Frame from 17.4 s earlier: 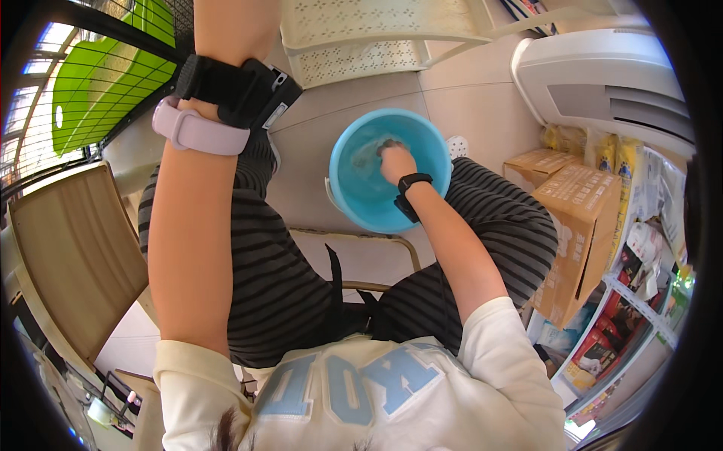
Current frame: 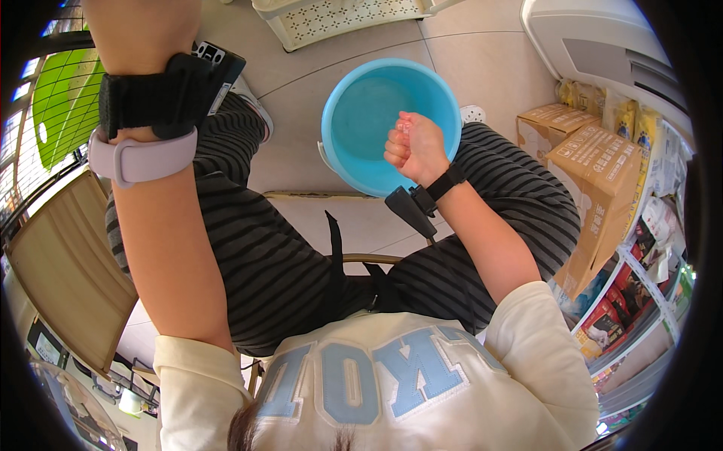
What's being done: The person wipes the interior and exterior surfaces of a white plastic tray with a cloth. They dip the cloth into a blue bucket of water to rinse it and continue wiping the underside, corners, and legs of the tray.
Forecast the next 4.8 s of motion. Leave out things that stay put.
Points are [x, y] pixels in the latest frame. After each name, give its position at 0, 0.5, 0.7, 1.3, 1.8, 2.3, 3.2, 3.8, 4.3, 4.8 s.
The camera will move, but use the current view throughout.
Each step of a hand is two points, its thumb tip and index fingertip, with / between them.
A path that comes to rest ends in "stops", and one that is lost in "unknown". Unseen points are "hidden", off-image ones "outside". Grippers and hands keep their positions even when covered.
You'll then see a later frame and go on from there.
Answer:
white cloth: hidden [401, 133] [392, 134] hidden hidden hidden [495, 227] [574, 274] [485, 331] [440, 349]
right hand: [400, 117]/[414, 130] [398, 113]/[399, 128] [381, 140]/[391, 136] [394, 162]/[384, 158] [385, 144]/[383, 147] [389, 150]/[377, 143] [512, 201]/[505, 177] [587, 288]/[591, 248] [525, 342]/[532, 279] [491, 341]/[494, 313]

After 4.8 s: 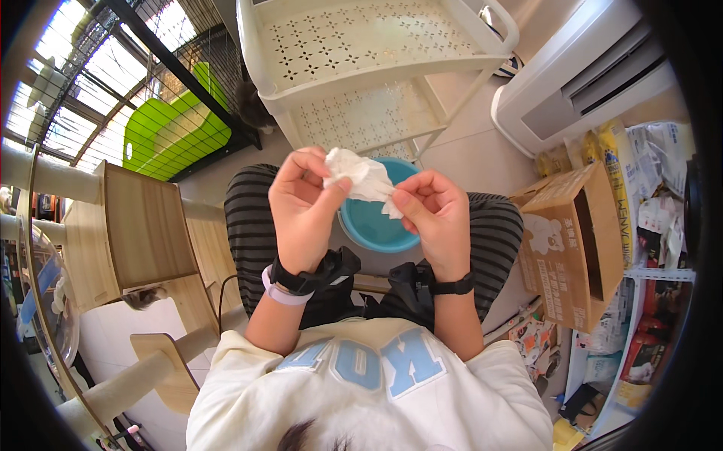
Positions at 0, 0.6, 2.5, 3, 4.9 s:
white plastic tiered tray cart: [371, 68] [371, 68] [371, 68] [371, 68] [368, 51]
white cloth: [361, 178] hidden [385, 189] [396, 179] [411, 188]
left hand: [349, 185]/[331, 176] [389, 193]/[400, 182] [378, 164]/[376, 152] [369, 181]/[382, 151] [230, 12]/[279, 13]
right hand: [395, 194]/[399, 192] [408, 190]/[408, 182] [413, 183]/[404, 182] [431, 183]/[429, 164] [415, 201]/[421, 169]

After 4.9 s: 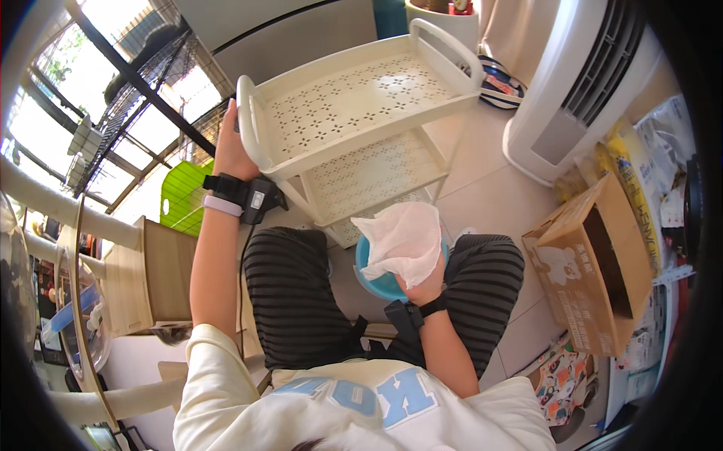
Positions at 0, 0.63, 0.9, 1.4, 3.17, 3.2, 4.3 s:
white plastic tiered tray cart: [356, 118] [393, 147] [410, 175] [424, 234] [402, 265] [403, 265] [378, 272]
white cloth: [402, 241] [495, 251] [563, 288] [568, 311] [415, 325] [434, 321] [403, 329]
left hand: [230, 103]/[268, 101] [259, 169]/[284, 152] [267, 212]/[282, 173] [295, 314]/[285, 239] [342, 358]/[352, 349] [343, 356]/[354, 348] [341, 356]/[370, 340]
right hand: [404, 253]/[413, 222] [499, 276]/[514, 240] [551, 301]/[588, 282] [555, 319]/[595, 313] [431, 355]/[422, 342] [456, 341]/[450, 331] [370, 363]/[364, 337]

